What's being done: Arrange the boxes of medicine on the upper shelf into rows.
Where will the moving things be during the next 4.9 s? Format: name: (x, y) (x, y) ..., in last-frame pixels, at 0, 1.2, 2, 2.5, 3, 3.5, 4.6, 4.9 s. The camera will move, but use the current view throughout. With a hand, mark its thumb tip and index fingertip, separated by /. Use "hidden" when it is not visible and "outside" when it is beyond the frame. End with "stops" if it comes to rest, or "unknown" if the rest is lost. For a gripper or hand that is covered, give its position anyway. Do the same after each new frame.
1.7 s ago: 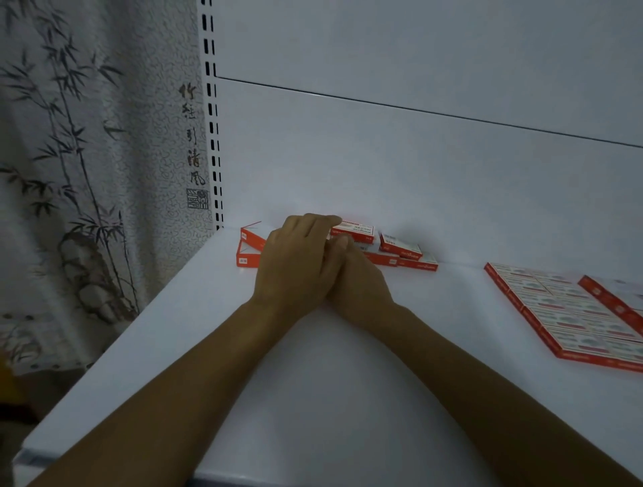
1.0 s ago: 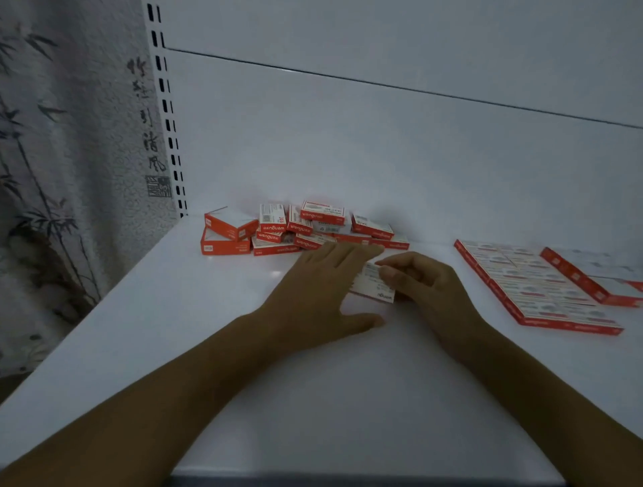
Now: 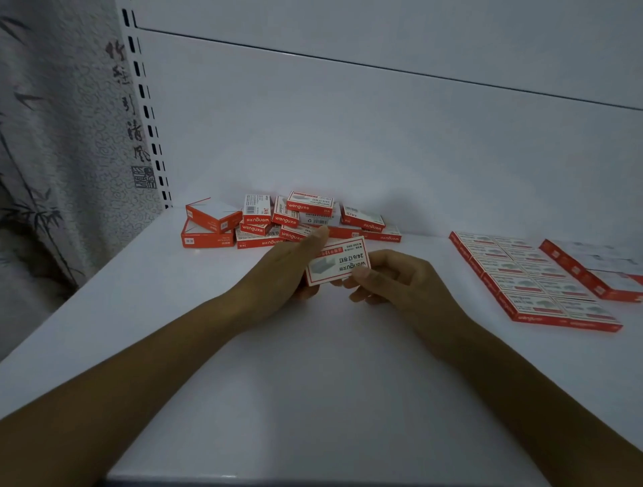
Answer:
small red and white box: (337, 261) outside outside (607, 296) (572, 300) (536, 239) (512, 244) (536, 246)
left hand: (326, 226)/(340, 245) outside outside (634, 343)/(593, 274) outside/(573, 253) (619, 313)/(560, 252) (548, 262)/(507, 246) (538, 252)/(508, 247)
right hand: (360, 266)/(345, 259) outside outside (627, 305)/(620, 282) (596, 313)/(576, 288) (545, 248)/(548, 231) (529, 244)/(519, 239) (529, 250)/(518, 240)

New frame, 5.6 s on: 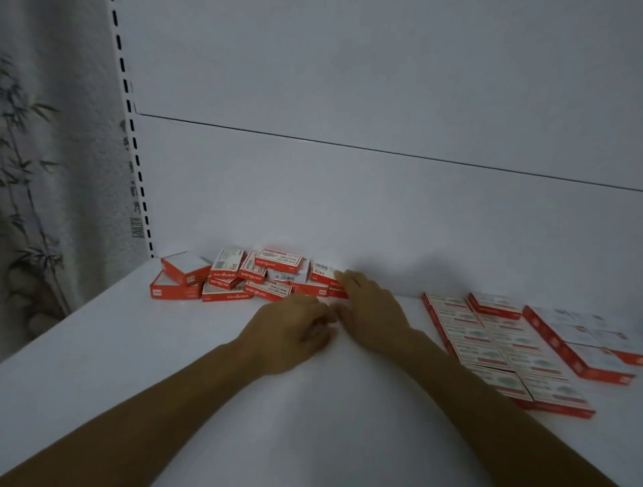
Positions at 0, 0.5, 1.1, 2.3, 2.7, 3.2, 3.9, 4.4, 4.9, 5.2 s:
small red and white box: (327, 274) (330, 287) (356, 306) (354, 290) (338, 306) (350, 302) (526, 327) (488, 280) (449, 297) (450, 297)
left hand: (336, 324)/(338, 316) (323, 294)/(320, 279) (350, 322)/(343, 269) (350, 297)/(357, 292) (323, 281)/(341, 283) (349, 313)/(350, 279) (543, 347)/(526, 297) (487, 299)/(455, 278) (454, 299)/(450, 287) (455, 310)/(448, 290)
right hand: (330, 299)/(336, 265) (344, 290)/(344, 284) (368, 298)/(352, 292) (345, 319)/(370, 287) (362, 290)/(366, 272) (372, 292)/(363, 290) (562, 354)/(554, 312) (513, 292)/(514, 271) (473, 301)/(470, 274) (500, 312)/(497, 298)

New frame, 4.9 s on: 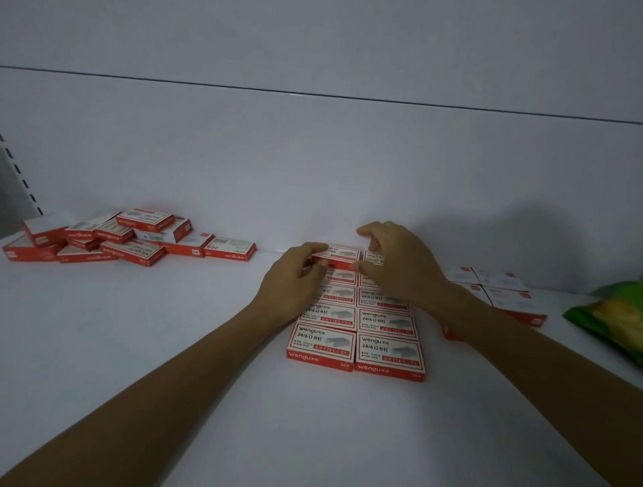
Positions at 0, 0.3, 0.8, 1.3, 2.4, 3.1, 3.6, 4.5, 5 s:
small red and white box: (374, 258) (383, 261) (381, 262) (376, 262) (388, 263) stops
small red and white box: (230, 248) (230, 248) (230, 248) (230, 248) (254, 252) (262, 290) (255, 266) (249, 258) (275, 259)
left hand: (326, 257)/(330, 245) (329, 269)/(333, 248) (333, 275)/(340, 249) (334, 274)/(341, 251) (184, 301)/(200, 256) (192, 293)/(208, 260) (178, 280)/(188, 232) (151, 251)/(169, 244) (151, 270)/(178, 240)
right hand: (352, 259)/(357, 229) (383, 270)/(387, 255) (384, 270)/(384, 256) (387, 264)/(384, 256) (210, 263)/(224, 236) (204, 298)/(221, 261) (175, 270)/(196, 246) (186, 262)/(197, 251) (200, 263)/(206, 253)

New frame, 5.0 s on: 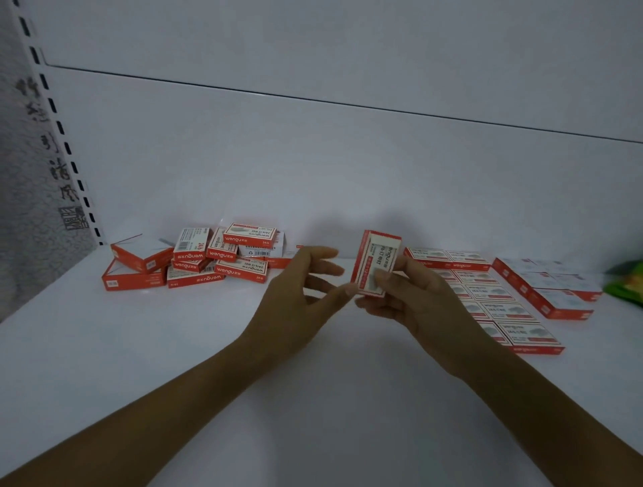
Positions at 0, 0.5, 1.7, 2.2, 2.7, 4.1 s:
small red and white box: (377, 263) (367, 285) (482, 255) (440, 272) stops
left hand: (354, 283)/(342, 252) (344, 280)/(348, 271) (490, 242)/(466, 232) (442, 275)/(429, 263) (433, 279)/(423, 266) (281, 296)/(271, 273)
right hand: (376, 272)/(366, 262) (377, 273)/(371, 266) (486, 271)/(491, 251) (452, 276)/(448, 257) (452, 274)/(445, 262) (304, 280)/(300, 245)

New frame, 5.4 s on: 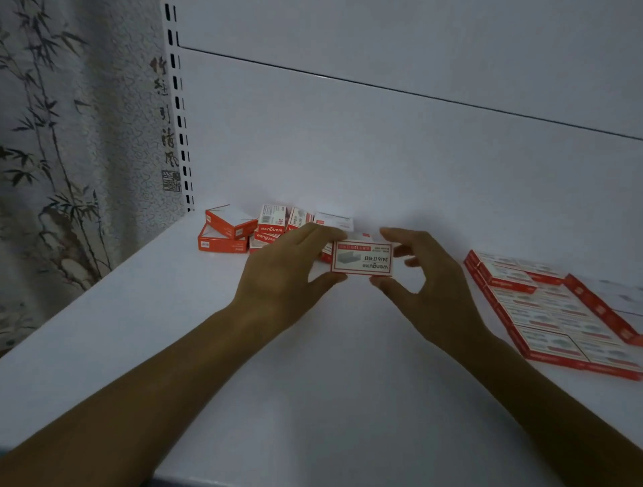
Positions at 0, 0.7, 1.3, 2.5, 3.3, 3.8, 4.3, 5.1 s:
small red and white box: (362, 258) (357, 260) (358, 280) (519, 295) (543, 287) (544, 287) (540, 288) (554, 289)
left hand: (346, 271)/(341, 228) (360, 259)/(362, 245) (354, 247)/(368, 249) (516, 270)/(525, 273) (552, 294)/(527, 265) (556, 296)/(544, 266) (557, 298)/(531, 280) (446, 267)/(439, 236)
right hand: (370, 275)/(383, 232) (350, 289)/(367, 264) (352, 301)/(364, 246) (525, 318)/(523, 276) (557, 294)/(551, 268) (549, 293)/(543, 272) (547, 291)/(540, 280) (456, 255)/(453, 227)

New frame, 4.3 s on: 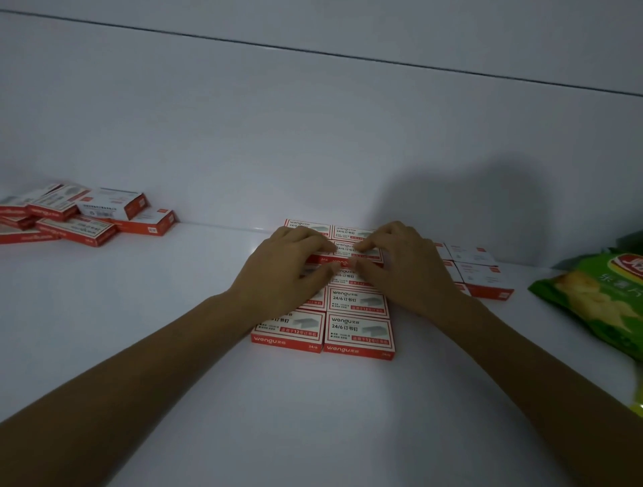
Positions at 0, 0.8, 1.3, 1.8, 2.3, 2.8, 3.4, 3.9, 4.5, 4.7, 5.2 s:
small red and white box: (356, 253) (371, 254) (371, 254) (371, 254) (371, 254) (371, 254) (371, 254) (371, 254) (371, 254) (371, 254) hidden
small red and white box: (77, 230) (77, 230) (92, 227) (101, 227) (106, 258) (98, 254) (58, 224) (42, 258) (95, 228) (113, 227) (309, 228)
left hand: (337, 264)/(336, 245) (172, 238)/(184, 201) outside/(20, 225) outside/(27, 225) (28, 273)/(40, 224) (29, 270)/(41, 219) outside/(7, 221) outside outside/(15, 203) outside/(29, 203) (265, 265)/(260, 211)
right hand: (348, 256)/(355, 244) (174, 222)/(195, 189) (20, 231)/(46, 198) (55, 244)/(86, 212) (57, 274)/(74, 241) (45, 274)/(38, 232) outside outside (33, 247)/(66, 203) (65, 247)/(89, 203) (294, 247)/(308, 201)

